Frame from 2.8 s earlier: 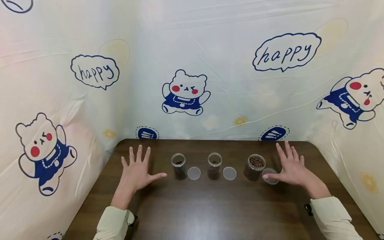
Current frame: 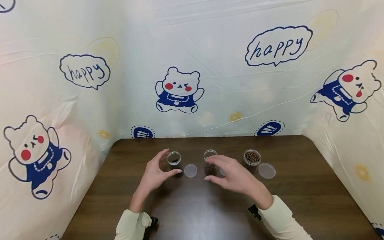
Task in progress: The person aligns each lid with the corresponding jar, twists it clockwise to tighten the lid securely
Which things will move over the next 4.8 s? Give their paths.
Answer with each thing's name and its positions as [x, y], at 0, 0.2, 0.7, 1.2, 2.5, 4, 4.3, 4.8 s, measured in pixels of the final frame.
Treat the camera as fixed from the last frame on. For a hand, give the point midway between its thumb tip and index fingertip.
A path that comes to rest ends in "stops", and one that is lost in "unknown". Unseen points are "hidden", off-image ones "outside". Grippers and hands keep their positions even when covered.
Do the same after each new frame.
small clear jar with dark contents: [175, 165] [175, 165] [175, 165] [175, 165] [175, 164] [179, 169] [183, 171] [192, 175]
small round translucent lid: [190, 171] [190, 171] [190, 171] [188, 171] [189, 172] [199, 179] [207, 181] [218, 183]
left hand: [169, 160] [169, 161] [170, 161] [171, 161] [173, 162] [177, 167] [182, 170] [190, 174]
right hand: [200, 170] [192, 174] [182, 176] [180, 176] [183, 175] [191, 181] [199, 183] [211, 184]

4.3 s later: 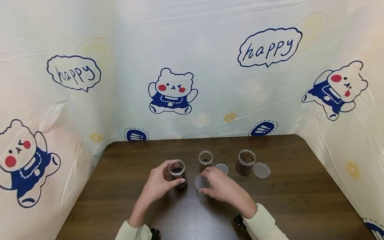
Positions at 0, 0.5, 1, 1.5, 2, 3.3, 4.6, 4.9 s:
small clear jar with dark contents: [178, 173] [187, 177] [197, 181] [202, 184] [208, 187] stops
small round translucent lid: [202, 183] [213, 184] [222, 188] [224, 193] [224, 193] [224, 182] [219, 178] [216, 179]
left hand: [177, 172] [185, 176] [195, 179] [201, 183] [206, 186] stops
right hand: [194, 184] [206, 185] [215, 188] [217, 194] [218, 196] [220, 183] [210, 180] [207, 181]

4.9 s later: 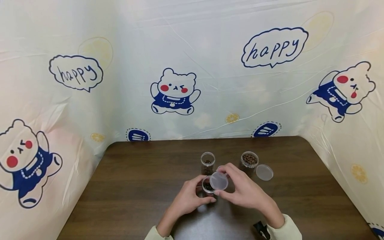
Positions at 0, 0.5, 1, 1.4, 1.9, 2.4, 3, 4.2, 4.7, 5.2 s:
small round translucent lid: [218, 181] [212, 182] stops
right hand: [210, 183] [202, 184] [202, 185] [202, 185] [201, 186] [202, 186] [204, 182] [204, 183] [200, 186] [205, 181]

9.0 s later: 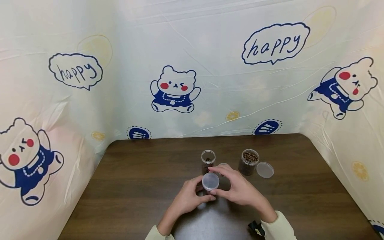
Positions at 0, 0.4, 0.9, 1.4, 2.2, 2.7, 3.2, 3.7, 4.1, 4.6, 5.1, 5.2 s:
small clear jar with dark contents: [210, 189] [210, 189] [210, 190] [210, 189] [210, 190] [210, 189] [209, 189] [204, 187] [200, 185] [192, 181] [183, 175] [182, 175]
small round translucent lid: [211, 181] [211, 181] [210, 181] [211, 181] [210, 181] [210, 181] [209, 181] [204, 179] [199, 176] [191, 172] [181, 167] [180, 166]
left hand: [209, 189] [208, 188] [209, 189] [209, 189] [209, 189] [208, 189] [206, 188] [202, 186] [196, 185] [188, 180] [178, 174] [178, 173]
right hand: [204, 181] [201, 182] [204, 179] [202, 183] [202, 185] [204, 186] [202, 185] [197, 182] [193, 179] [185, 175] [176, 170] [175, 169]

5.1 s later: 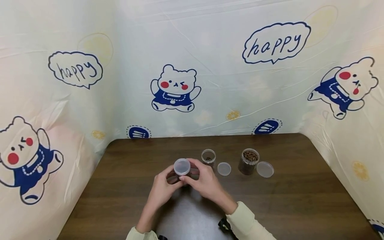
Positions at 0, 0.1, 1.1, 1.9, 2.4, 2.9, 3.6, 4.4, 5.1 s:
small clear jar with dark contents: [183, 175] [182, 174] [174, 166] stops
small round translucent lid: [182, 166] [181, 165] [172, 158] stops
left hand: [179, 174] [178, 173] [170, 165] [168, 164] [168, 164] [166, 163] [161, 156] [183, 156] [198, 160]
right hand: [176, 169] [176, 168] [168, 159] [166, 159] [167, 159] [169, 157] [173, 156] [201, 151] [213, 159]

